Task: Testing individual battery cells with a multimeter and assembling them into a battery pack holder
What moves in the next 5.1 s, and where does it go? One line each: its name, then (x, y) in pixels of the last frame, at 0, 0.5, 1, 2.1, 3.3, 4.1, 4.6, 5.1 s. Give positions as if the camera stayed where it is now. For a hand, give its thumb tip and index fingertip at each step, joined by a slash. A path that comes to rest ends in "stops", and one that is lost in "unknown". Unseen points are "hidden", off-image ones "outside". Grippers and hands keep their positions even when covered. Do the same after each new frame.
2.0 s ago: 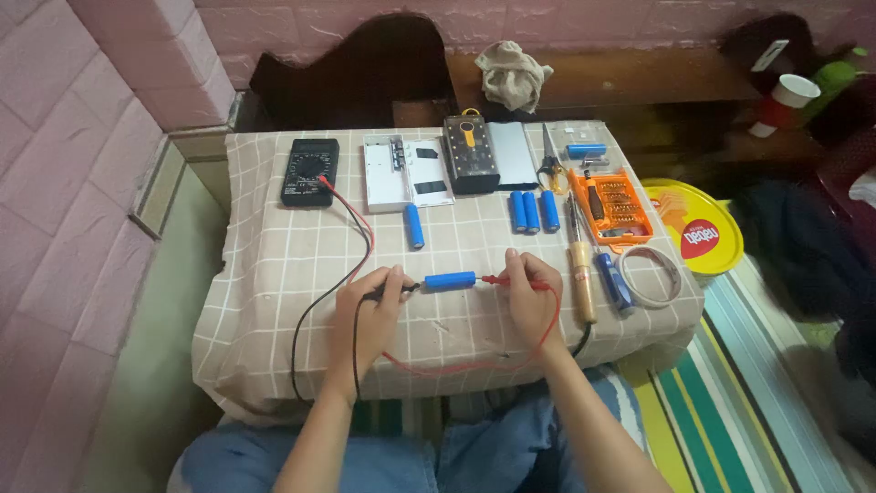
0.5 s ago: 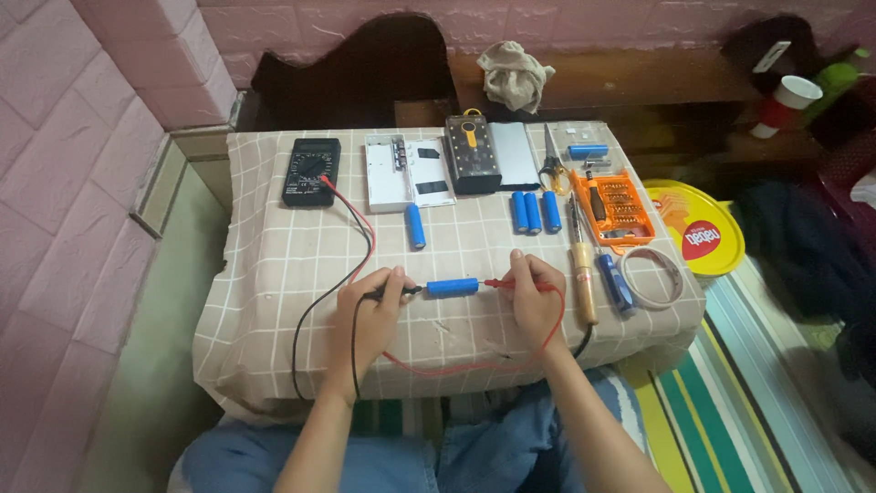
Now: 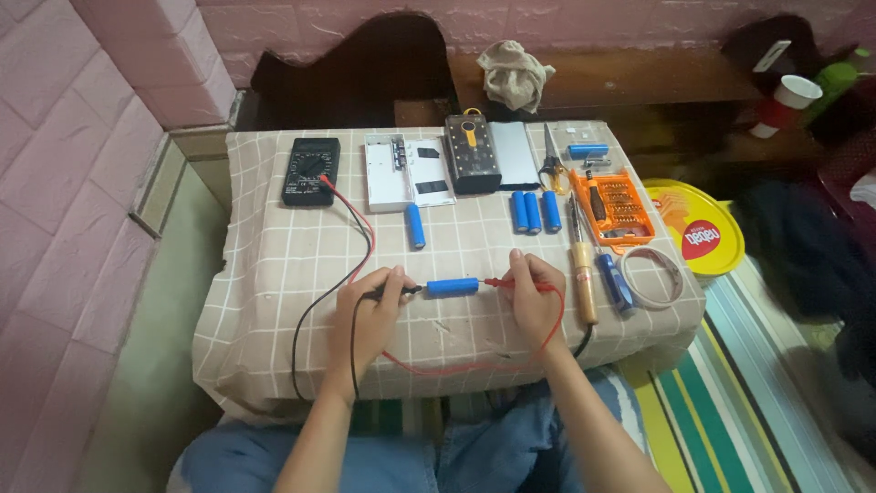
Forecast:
blue cylindrical battery cell: (452, 286) (452, 286) (448, 283) (555, 202) (560, 209) stops
blue cylindrical battery cell: (415, 226) (415, 226) (415, 226) (415, 226) (437, 237) (455, 273) stops
black multimeter probe: (391, 292) (388, 287) (388, 283) (391, 283) (383, 276) (407, 289) (394, 293) (394, 283)
red multimeter probe: (515, 283) (515, 271) (487, 269) (554, 185) (475, 234) (497, 288) (502, 288) (511, 281)
left hand: (402, 270)/(416, 289) (396, 263)/(414, 280) (393, 261)/(412, 277) (400, 266)/(413, 276) (386, 262)/(401, 267) (432, 278)/(433, 295) (404, 264)/(424, 286) (404, 267)/(418, 271)
right hand: (512, 250)/(501, 284) (526, 244)/(503, 271) (441, 284)/(469, 277) (540, 246)/(544, 193) (453, 256)/(463, 248) (489, 265)/(483, 293) (486, 276)/(488, 273) (501, 273)/(508, 267)

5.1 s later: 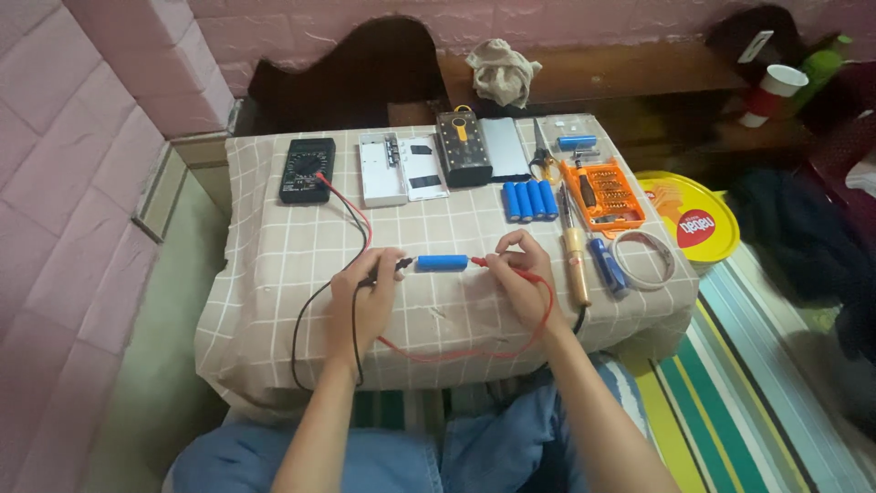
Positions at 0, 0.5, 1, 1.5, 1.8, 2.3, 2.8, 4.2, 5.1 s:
black multimeter probe: (386, 270) (402, 281) stops
red multimeter probe: (501, 267) (486, 273) (483, 274) (485, 272) (485, 272) (487, 273) stops
left hand: (394, 253)/(409, 258) (426, 280)/(432, 272) (426, 280)/(432, 272) stops
right hand: (491, 259)/(498, 253) (469, 272)/(474, 270) (464, 271)/(470, 270) (463, 268)/(469, 269) (462, 266)/(466, 269) (466, 266)/(470, 270) (468, 266)/(472, 268) (469, 265)/(471, 264) (473, 264)/(476, 270)

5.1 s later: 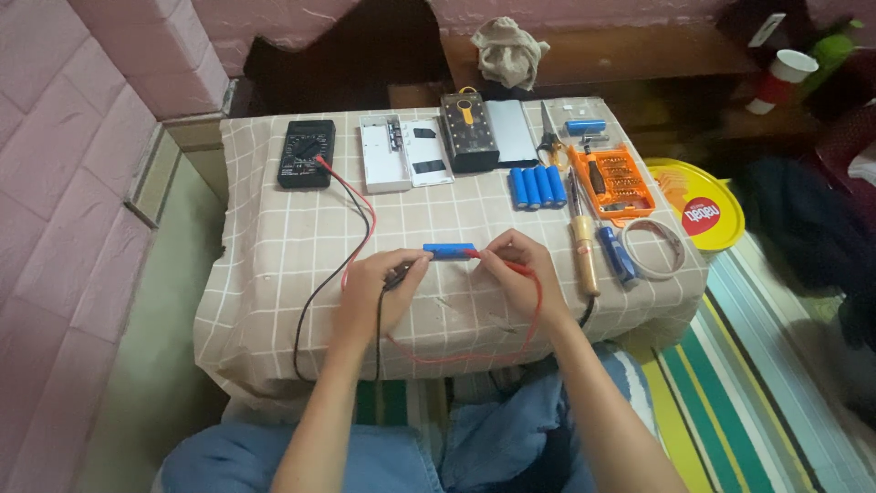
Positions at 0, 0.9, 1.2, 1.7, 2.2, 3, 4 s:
blue cylindrical battery cell: (448, 251) (448, 253) (446, 252) (448, 252) (448, 252) (448, 252) (453, 295)
black multimeter probe: (400, 273) (395, 273) (391, 273) (390, 268) (391, 273) (391, 275) (399, 292)
red multimeter probe: (498, 262) (502, 262) (503, 261) (507, 259) (508, 262) (513, 263) (515, 278)
left hand: (427, 262)/(432, 260) (422, 258)/(427, 263) (415, 246)/(426, 258) (409, 245)/(422, 258) (414, 251)/(425, 260) (416, 255)/(427, 262) (415, 262)/(423, 296)
right hand: (478, 252)/(482, 257) (481, 253)/(484, 256) (482, 253)/(487, 256) (491, 249)/(495, 253) (491, 254)/(494, 257) (499, 255)/(502, 260) (501, 271)/(511, 280)

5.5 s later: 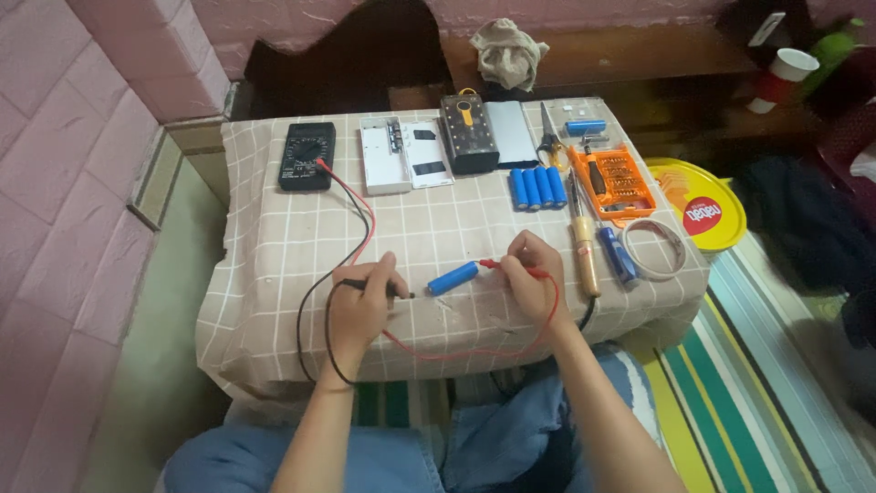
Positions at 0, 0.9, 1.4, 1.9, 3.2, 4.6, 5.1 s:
black multimeter probe: (382, 288) (399, 276) stops
left hand: (390, 252)/(406, 290) (422, 252)/(432, 275) (423, 256)/(426, 262) (422, 254)/(425, 264) (422, 253)/(423, 265) (417, 252)/(424, 261) (420, 254)/(426, 269)

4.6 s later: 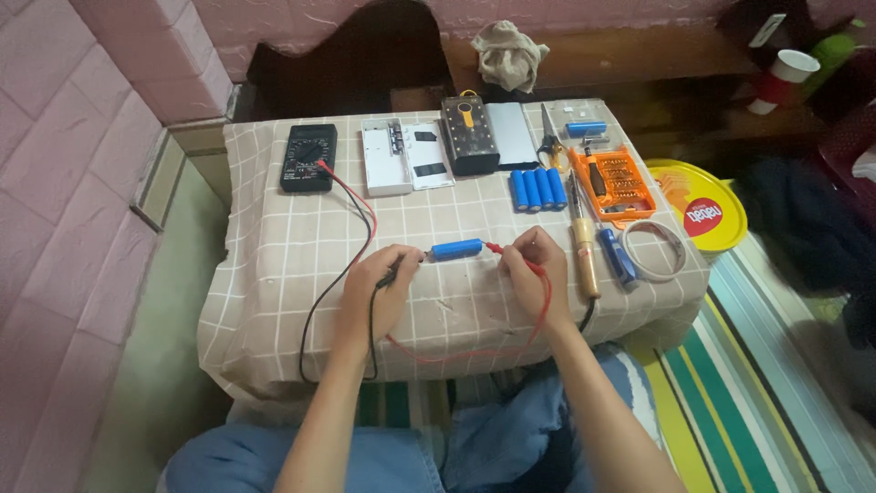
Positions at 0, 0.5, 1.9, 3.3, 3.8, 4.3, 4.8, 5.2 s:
black multimeter probe: (397, 270) (400, 274) (406, 273) (407, 251) (400, 257) stops
red multimeter probe: (513, 257) (513, 263) (481, 250) (519, 249) stops
left hand: (419, 252)/(426, 261) (422, 254)/(428, 269) (429, 262)/(437, 271) (421, 240)/(424, 240) (409, 238)/(414, 253) (404, 231)/(413, 255) (414, 233)/(413, 262) (418, 237)/(413, 261)
right hand: (506, 257)/(510, 259) (506, 262)/(509, 265) (473, 270)/(465, 246) (519, 217)/(498, 251) stops

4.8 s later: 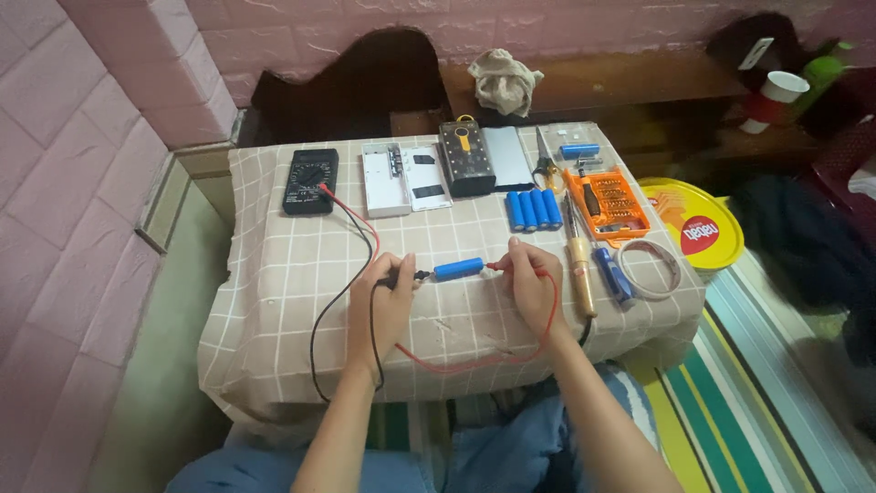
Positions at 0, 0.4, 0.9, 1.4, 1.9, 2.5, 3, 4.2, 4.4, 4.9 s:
black multimeter probe: (401, 278) (401, 277) (402, 279) (403, 277) (403, 278) (402, 279) (402, 281) (402, 278) (377, 260) (254, 190)
left hand: (414, 254)/(413, 283) (418, 258)/(413, 281) (417, 258)/(413, 283) (419, 257)/(414, 282) (417, 257)/(415, 282) (418, 258)/(414, 285) (416, 259)/(414, 285) (419, 261)/(417, 281) (388, 253)/(395, 251) (241, 164)/(261, 159)

